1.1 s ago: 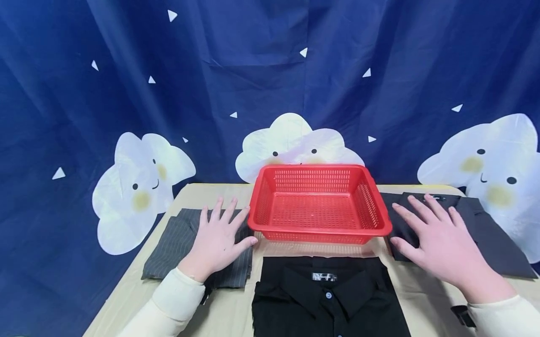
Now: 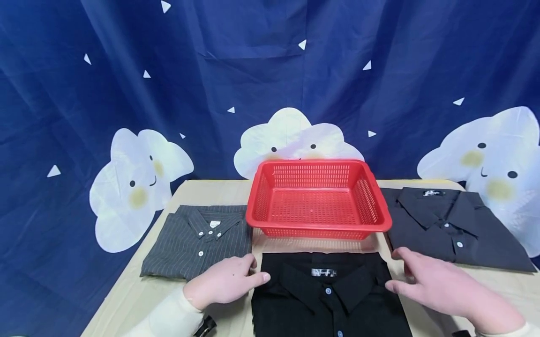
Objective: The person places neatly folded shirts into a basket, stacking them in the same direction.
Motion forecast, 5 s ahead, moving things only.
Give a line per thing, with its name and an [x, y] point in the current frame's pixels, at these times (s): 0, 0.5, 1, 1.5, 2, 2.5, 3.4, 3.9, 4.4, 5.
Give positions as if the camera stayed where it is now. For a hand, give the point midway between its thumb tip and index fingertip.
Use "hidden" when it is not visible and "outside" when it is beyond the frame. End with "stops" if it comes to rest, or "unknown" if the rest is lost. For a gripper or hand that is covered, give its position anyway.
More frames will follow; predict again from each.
black folded shirt: [329, 306] [329, 306] [329, 305] [330, 306] [332, 308] [333, 309] [332, 304] [333, 299] [332, 278] [324, 233]
left hand: [260, 277] [265, 293] [267, 292] [272, 298] [275, 289] [283, 279] [277, 267] [270, 258] [262, 238] [257, 200]
right hand: [389, 275] [384, 288] [385, 289] [372, 298] [373, 286] [377, 286] [372, 277] [382, 267] [381, 247] [370, 211]

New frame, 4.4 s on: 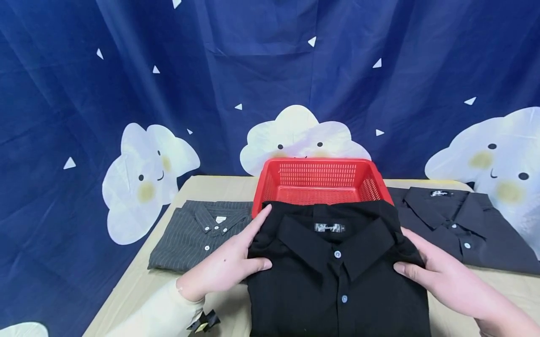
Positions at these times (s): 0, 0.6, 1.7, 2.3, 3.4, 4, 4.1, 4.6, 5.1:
black folded shirt: [337, 275] [330, 230] [324, 189] [323, 194] [322, 205] stops
left hand: [269, 234] [264, 197] [272, 158] [282, 173] [285, 192] [279, 186] [278, 183] [269, 171] [228, 180]
right hand: [387, 246] [377, 210] [361, 172] [356, 184] [351, 190] [353, 199] [352, 198] [355, 192] [346, 192]

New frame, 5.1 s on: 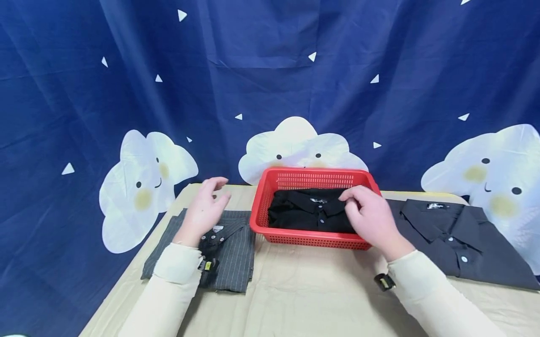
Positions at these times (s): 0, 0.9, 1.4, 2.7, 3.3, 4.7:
gray pinstriped folded shirt: [204, 250] [204, 250] [203, 251] [203, 251] [201, 251] [240, 219]
left hand: [227, 188] [160, 215] [163, 237] [168, 225] [171, 224] [190, 193]
right hand: [345, 201] [247, 250] [250, 247] [238, 240] [231, 236] [281, 197]

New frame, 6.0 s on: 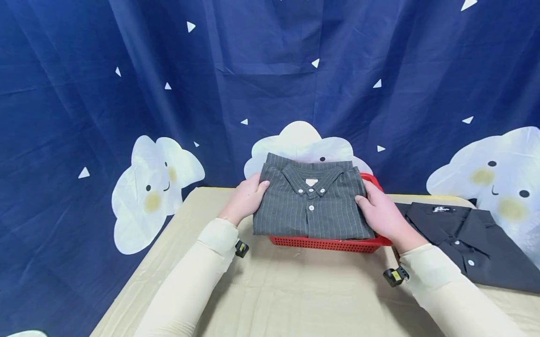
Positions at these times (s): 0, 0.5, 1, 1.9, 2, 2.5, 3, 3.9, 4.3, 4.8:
gray pinstriped folded shirt: [311, 201] [323, 200] [324, 208] stops
left hand: [266, 180] [282, 182] [286, 192] [285, 192] [286, 191] [284, 198] [281, 201] [307, 193] [395, 239] [451, 265]
right hand: [356, 186] [364, 187] [362, 194] [361, 199] [361, 199] [361, 205] [361, 211] [384, 195] [436, 205] unknown

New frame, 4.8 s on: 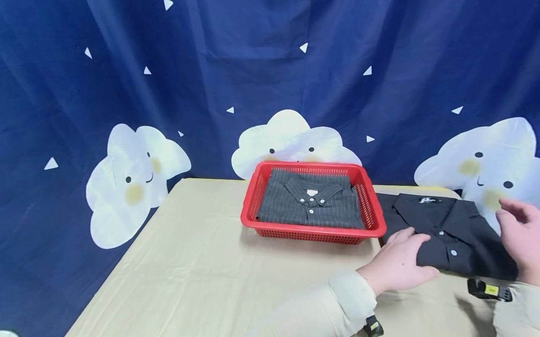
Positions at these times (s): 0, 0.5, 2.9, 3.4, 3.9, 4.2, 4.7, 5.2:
charcoal folded shirt: [448, 237] [448, 237] [449, 243] [447, 240] [446, 240] [448, 238] [455, 236] [462, 229]
left hand: [435, 257] [416, 243] [400, 242] [397, 232] [398, 233] [404, 234] [416, 235] [427, 229]

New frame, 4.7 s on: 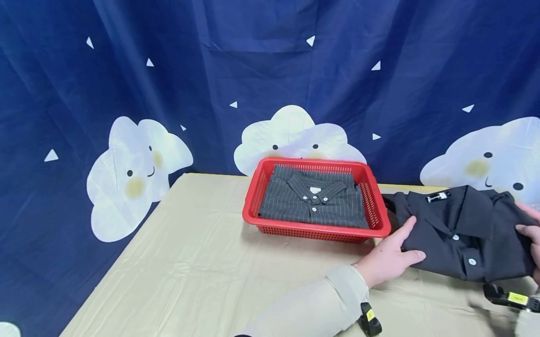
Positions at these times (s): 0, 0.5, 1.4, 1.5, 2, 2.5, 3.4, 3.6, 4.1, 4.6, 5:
charcoal folded shirt: [462, 238] [470, 231] [440, 210] [435, 208] [388, 195] [346, 185] [316, 194] stops
left hand: [422, 236] [434, 230] [383, 189] [376, 184] [332, 166] [294, 160] [273, 174] [273, 175] [274, 182] stops
right hand: [516, 216] [530, 208] [510, 187] [507, 186] [449, 184] [400, 172] [359, 181] [358, 182] [349, 191] [349, 193] [350, 196]

